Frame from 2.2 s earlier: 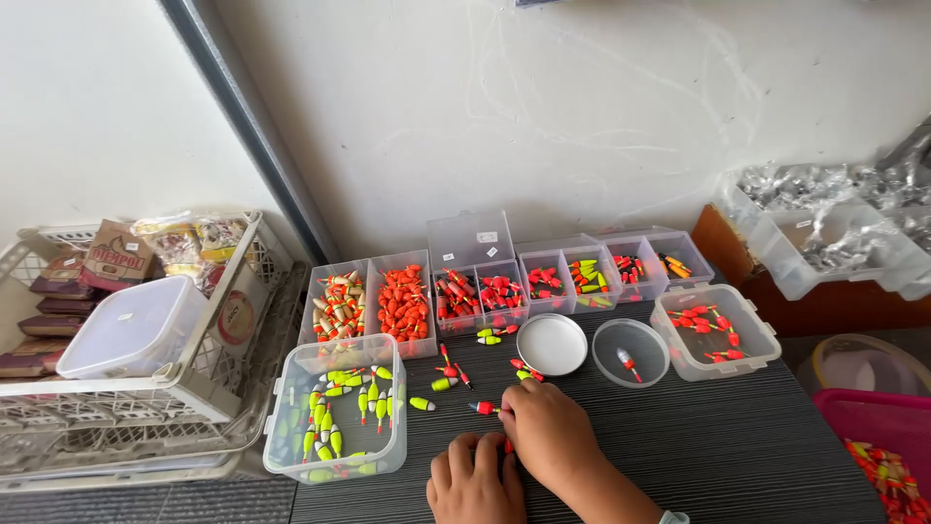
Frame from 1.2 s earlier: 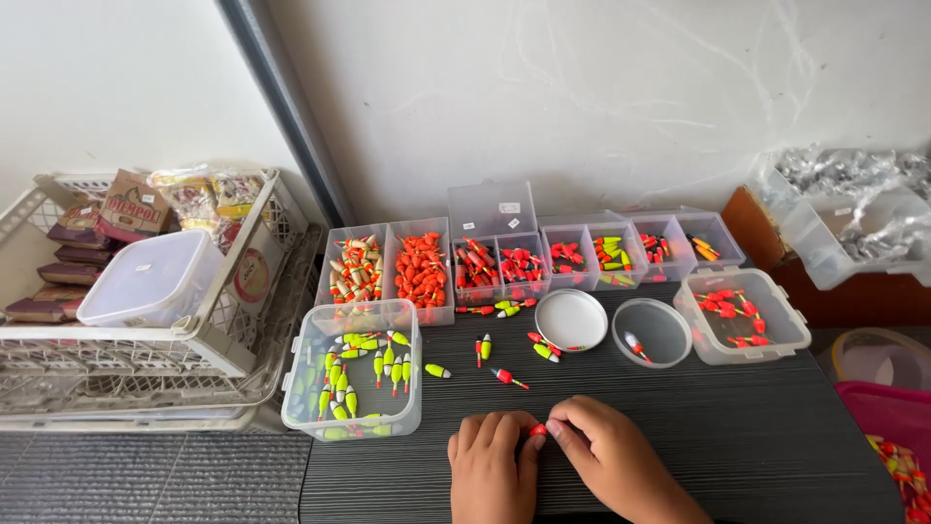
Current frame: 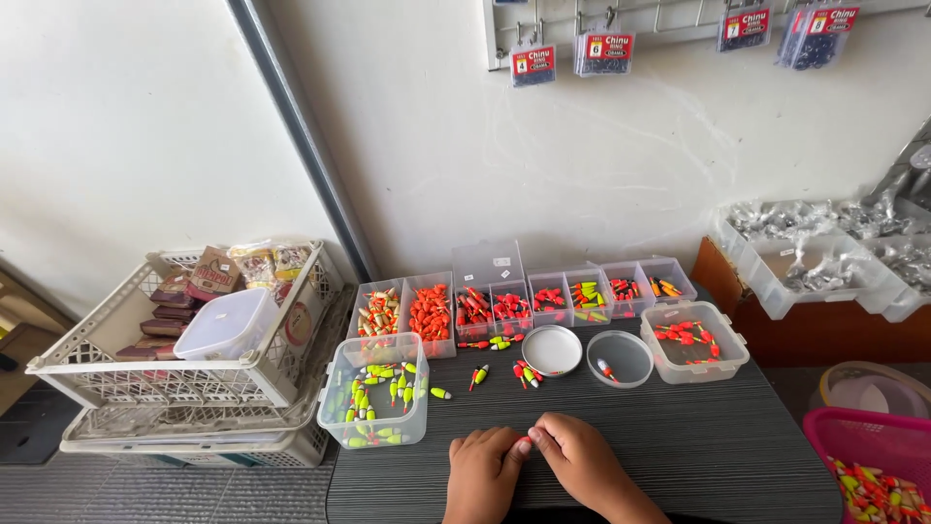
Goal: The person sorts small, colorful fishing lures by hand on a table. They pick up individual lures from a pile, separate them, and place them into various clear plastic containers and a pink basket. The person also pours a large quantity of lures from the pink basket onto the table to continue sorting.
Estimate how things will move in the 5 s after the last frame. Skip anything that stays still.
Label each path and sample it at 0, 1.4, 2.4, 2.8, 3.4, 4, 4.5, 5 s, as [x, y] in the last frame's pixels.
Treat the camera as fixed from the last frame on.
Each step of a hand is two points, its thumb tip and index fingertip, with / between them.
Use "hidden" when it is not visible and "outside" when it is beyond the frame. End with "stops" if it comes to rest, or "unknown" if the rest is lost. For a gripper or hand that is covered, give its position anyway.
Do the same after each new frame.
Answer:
red fishing float: [525, 441] hidden [685, 338] hidden hidden hidden hidden hidden
red float with white tip: [518, 371] [518, 371] [518, 371] [518, 371] [495, 432] [498, 435] [504, 446] [506, 443]
left hand: [526, 442]/[520, 456] [520, 438]/[521, 445] [526, 448]/[513, 427] [519, 452]/[510, 427] [480, 420]/[480, 423] [495, 433]/[492, 427] [493, 430]/[495, 455] [490, 430]/[507, 444]
right hand: [532, 431]/[549, 450] [529, 429]/[553, 449] [685, 340]/[688, 331] [511, 390]/[528, 389] [502, 431]/[512, 438] [511, 424]/[512, 429] [516, 435]/[521, 447] [524, 431]/[527, 450]

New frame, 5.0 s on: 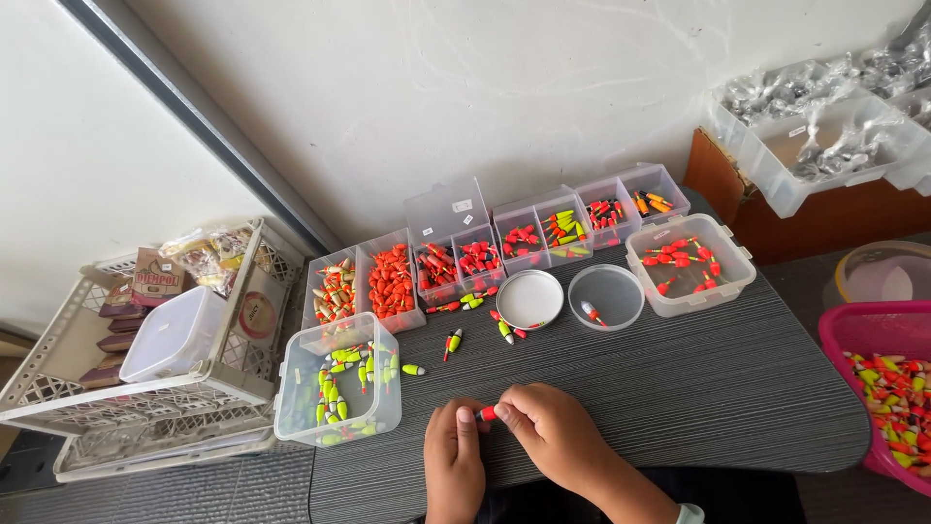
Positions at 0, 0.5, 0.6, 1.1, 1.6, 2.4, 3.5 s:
left hand: [464, 409]/[488, 417] [493, 417]/[489, 409] [493, 417]/[489, 408] [491, 413]/[491, 416] [489, 411]/[487, 411] [487, 416]/[482, 406] [483, 410]/[478, 390]
right hand: [499, 407]/[507, 423] [501, 399]/[524, 428] [499, 399]/[526, 428] [500, 396]/[518, 430] [499, 401]/[509, 417] [492, 398]/[499, 410] [447, 316]/[451, 310]

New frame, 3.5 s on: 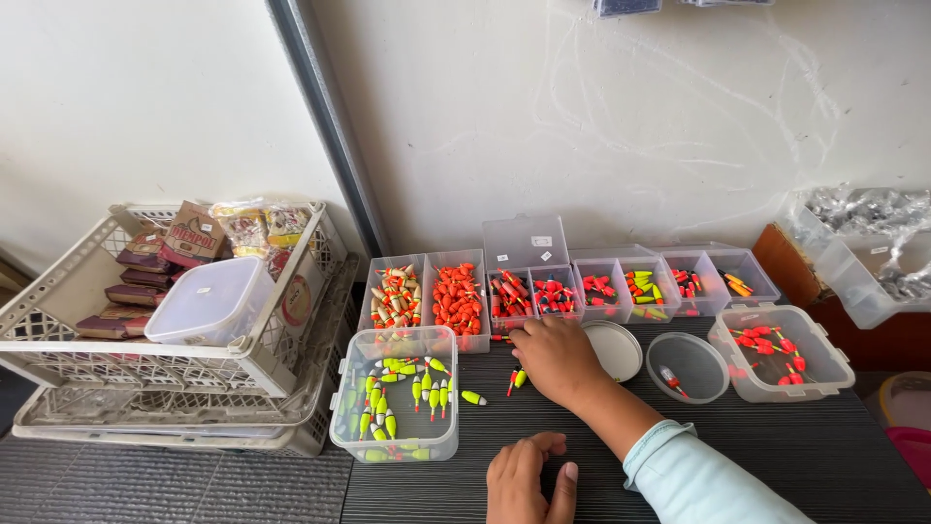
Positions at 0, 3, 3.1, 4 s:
red and black float: hidden hidden [584, 475] [620, 411]

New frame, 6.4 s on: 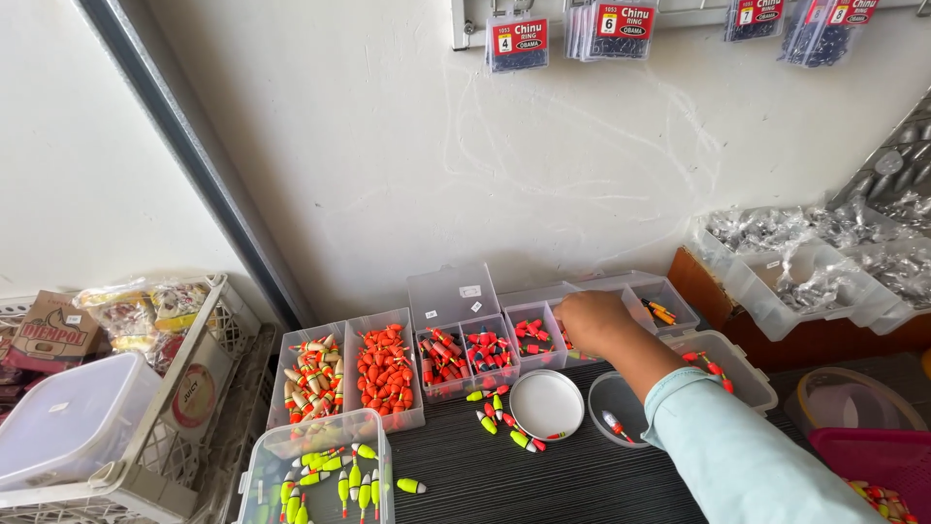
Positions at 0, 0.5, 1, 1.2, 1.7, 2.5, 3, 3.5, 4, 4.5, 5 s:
red fishing float: [508, 419] [508, 419] [508, 419] [508, 419] [508, 419] [508, 419] [508, 419] [508, 419] [508, 419] [508, 419] [507, 466]
right hand: [593, 330]/[579, 335] [584, 331]/[579, 335] [581, 378]/[576, 383] outside outside outside outside outside outside [629, 320]/[636, 307] [492, 421]/[473, 403]

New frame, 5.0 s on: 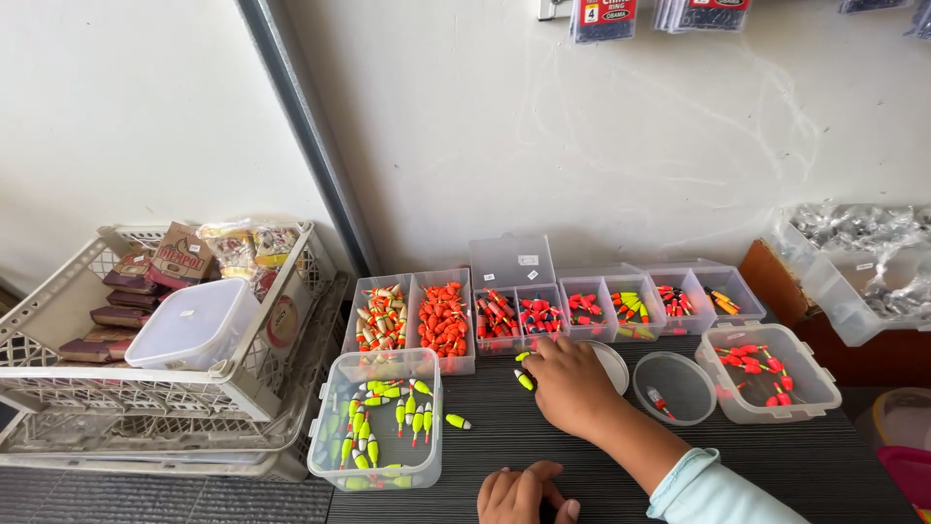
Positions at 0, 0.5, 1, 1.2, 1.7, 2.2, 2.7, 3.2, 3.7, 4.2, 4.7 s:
red fishing float: [553, 424] [550, 479] [585, 515] [576, 513] [575, 515] [581, 507] [579, 504] [577, 508] hidden hidden hidden
left hand: [572, 488]/[557, 473] [545, 485]/[553, 472] [583, 517]/[570, 513] [584, 519]/[570, 507] [586, 521]/[570, 505] [597, 514]/[579, 504] [576, 497]/[576, 506] [573, 496]/[566, 507] [576, 501]/[567, 509] [576, 496]/[560, 465] [575, 508]/[558, 467]
right hand: [544, 385]/[527, 367] [558, 486]/[562, 485] [597, 511]/[601, 523] [592, 513]/outside [590, 514]/[593, 521] [595, 504]/[597, 520] [590, 508]/[599, 519] [581, 512]/[590, 517] [581, 512]/[589, 514] [722, 416]/[712, 392] [557, 413]/[574, 408]

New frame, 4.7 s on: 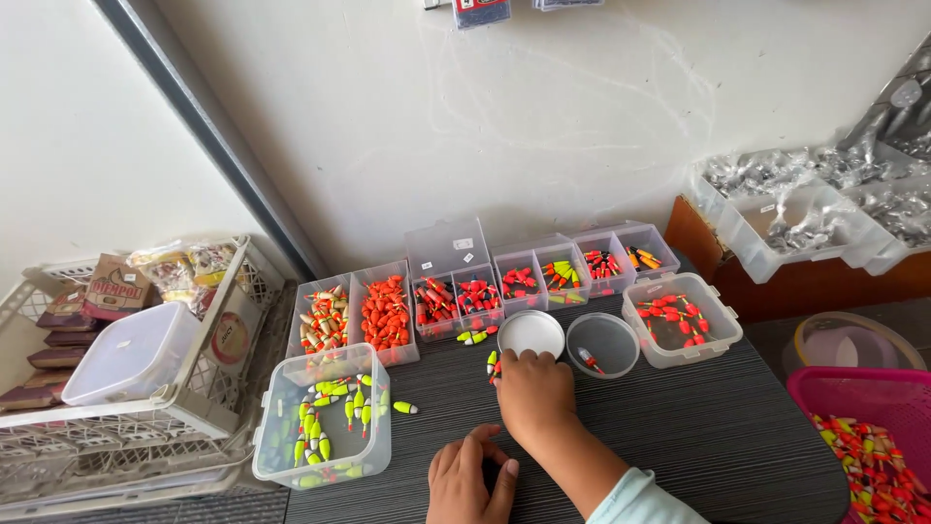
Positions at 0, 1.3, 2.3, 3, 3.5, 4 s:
red fishing float: [498, 371] [500, 464] [504, 471] [512, 473] [506, 464] [500, 463]
left hand: [512, 463]/[497, 429] [505, 469]/[497, 468] [512, 473]/[503, 472] [503, 460]/[505, 492] [511, 468]/[503, 461] [503, 466]/[500, 458]
right hand: [499, 381]/[513, 374] [511, 461]/[522, 478] [516, 463]/[521, 480] [517, 463]/[520, 484] [516, 458]/[521, 473] [508, 457]/[520, 470]

